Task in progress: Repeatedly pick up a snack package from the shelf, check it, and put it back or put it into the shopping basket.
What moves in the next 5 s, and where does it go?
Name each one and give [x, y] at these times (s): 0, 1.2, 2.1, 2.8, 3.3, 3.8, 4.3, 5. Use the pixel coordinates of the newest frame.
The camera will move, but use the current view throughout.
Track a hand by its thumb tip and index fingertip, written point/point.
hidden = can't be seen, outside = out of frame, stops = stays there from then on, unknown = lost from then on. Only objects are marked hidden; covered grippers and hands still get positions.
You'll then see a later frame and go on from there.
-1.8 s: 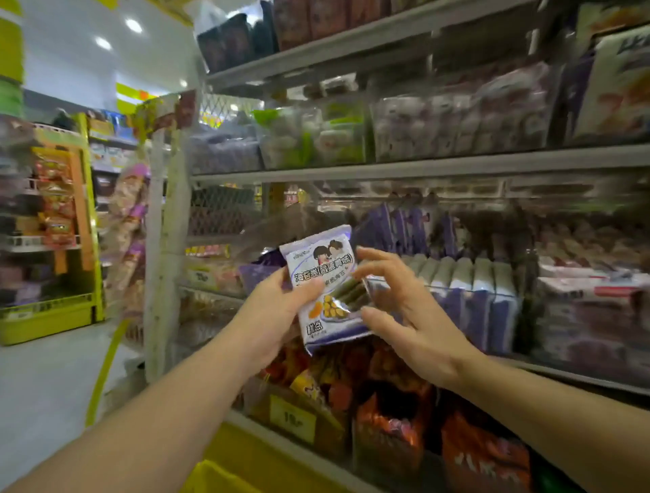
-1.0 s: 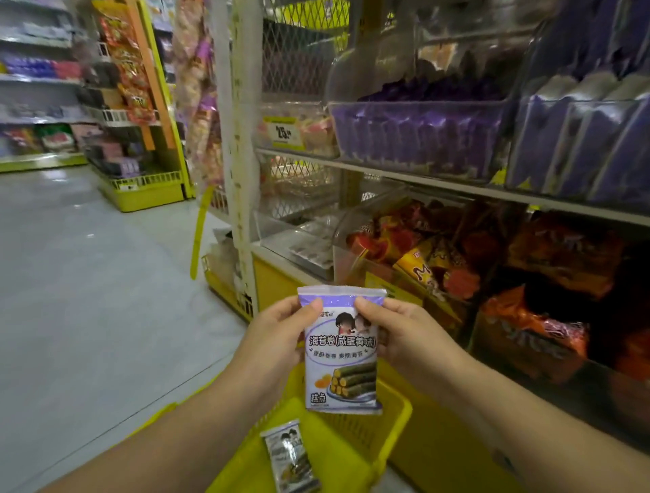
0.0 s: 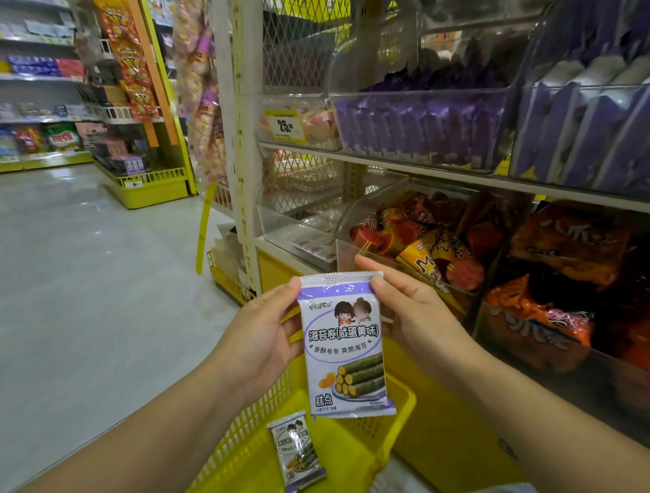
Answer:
white and purple seaweed roll snack packet: [344, 345] [362, 289] [337, 297] [331, 313] [316, 305] [303, 299] [296, 293] [303, 282]
left hand: [302, 278]/[325, 284] [332, 332]/[331, 284] [361, 325]/[339, 274] [319, 302]/[315, 264] [296, 291]/[303, 266] [278, 282]/[281, 265] [275, 278]/[266, 260] [284, 281]/[289, 261]
right hand: [369, 276]/[351, 260] [383, 283]/[352, 294] [345, 307]/[338, 291] [343, 330]/[348, 270] [354, 327]/[339, 272] [356, 321]/[350, 303] [343, 320]/[341, 310] [340, 318]/[350, 305]

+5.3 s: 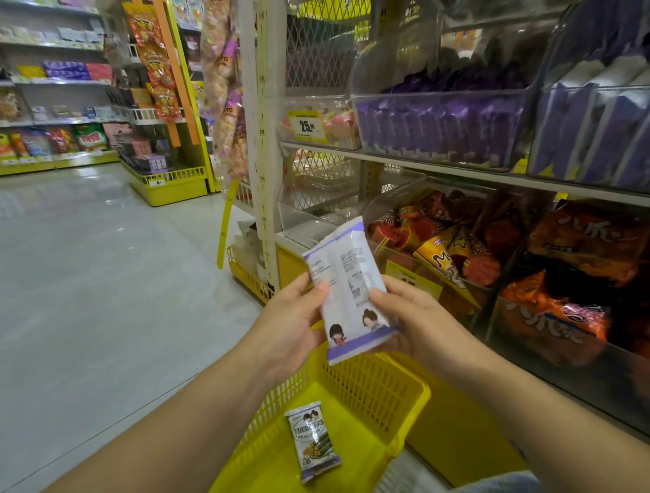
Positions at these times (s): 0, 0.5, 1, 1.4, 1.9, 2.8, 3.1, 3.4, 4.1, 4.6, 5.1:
white and purple seaweed roll snack packet: [348, 291] [351, 292] [346, 297] [350, 293] [583, 144] outside outside outside outside hidden hidden
left hand: [328, 283]/[341, 267] [355, 319]/[323, 254] [320, 275]/[331, 269] [339, 287]/[347, 265] [555, 149]/[558, 105] outside outside outside outside outside outside
right hand: [362, 290]/[347, 280] [353, 311]/[342, 279] [349, 318]/[338, 280] [358, 317]/[351, 274] [629, 214]/[626, 98] outside outside outside outside outside outside

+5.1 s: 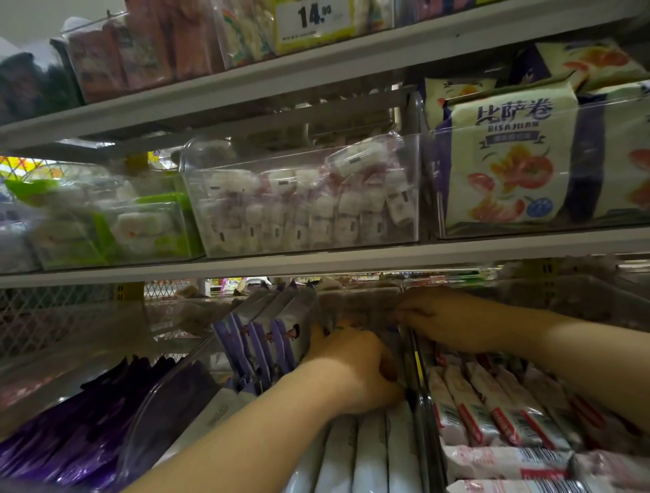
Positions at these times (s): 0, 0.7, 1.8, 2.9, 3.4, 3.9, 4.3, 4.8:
white and purple seaweed roll snack packet: hidden hidden [262, 362] outside hidden hidden hidden hidden
left hand: [403, 382]/[391, 378] [358, 338]/[374, 307] [160, 300]/[187, 316] unknown
right hand: [392, 311]/[395, 321] [390, 310]/[378, 316] [265, 416]/[279, 308] outside outside outside outside unknown

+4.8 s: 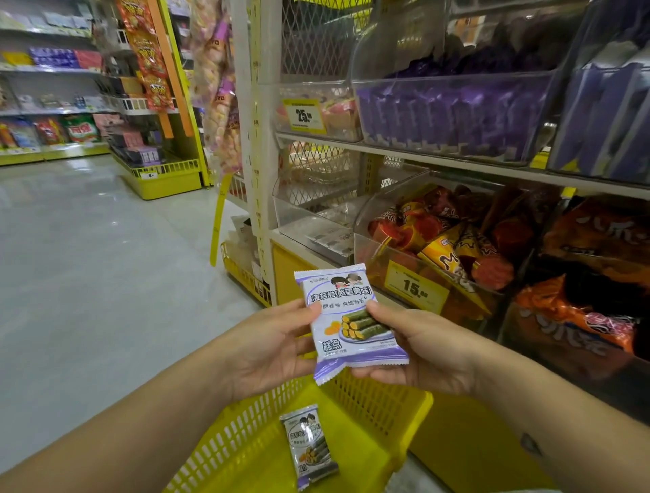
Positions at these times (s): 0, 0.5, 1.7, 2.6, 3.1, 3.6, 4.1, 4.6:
white and purple seaweed roll snack packet: [348, 322] [347, 297] [315, 304] [331, 302] [351, 308] [342, 311] [339, 312] [530, 227]
left hand: [326, 310]/[343, 304] [339, 296]/[333, 265] [291, 278]/[288, 260] [304, 284]/[296, 254] [361, 331]/[352, 273] [325, 291]/[333, 274] [309, 268]/[356, 276] [504, 247]/[450, 172]
right hand: [360, 304]/[340, 331] [344, 312]/[348, 292] [355, 348]/[342, 282] [352, 316]/[336, 289] [352, 306]/[347, 266] [344, 315]/[335, 265] [329, 338]/[341, 260] [551, 275]/[539, 190]

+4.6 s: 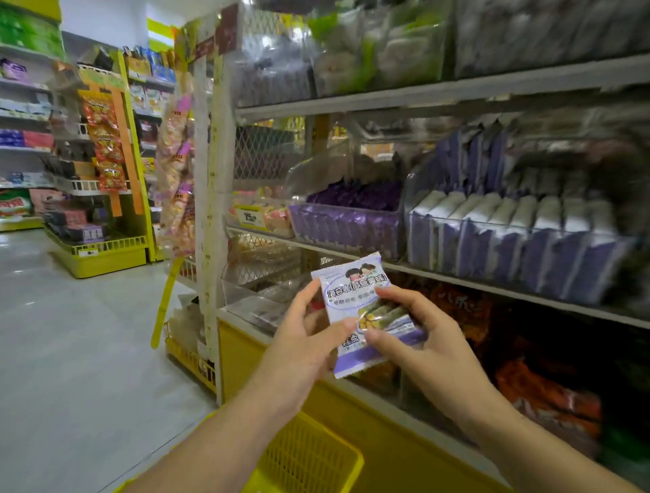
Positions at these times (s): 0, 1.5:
left hand: [356, 325]/[331, 279] [522, 212]/[522, 201]
right hand: [365, 340]/[367, 293] [576, 177]/[581, 184]

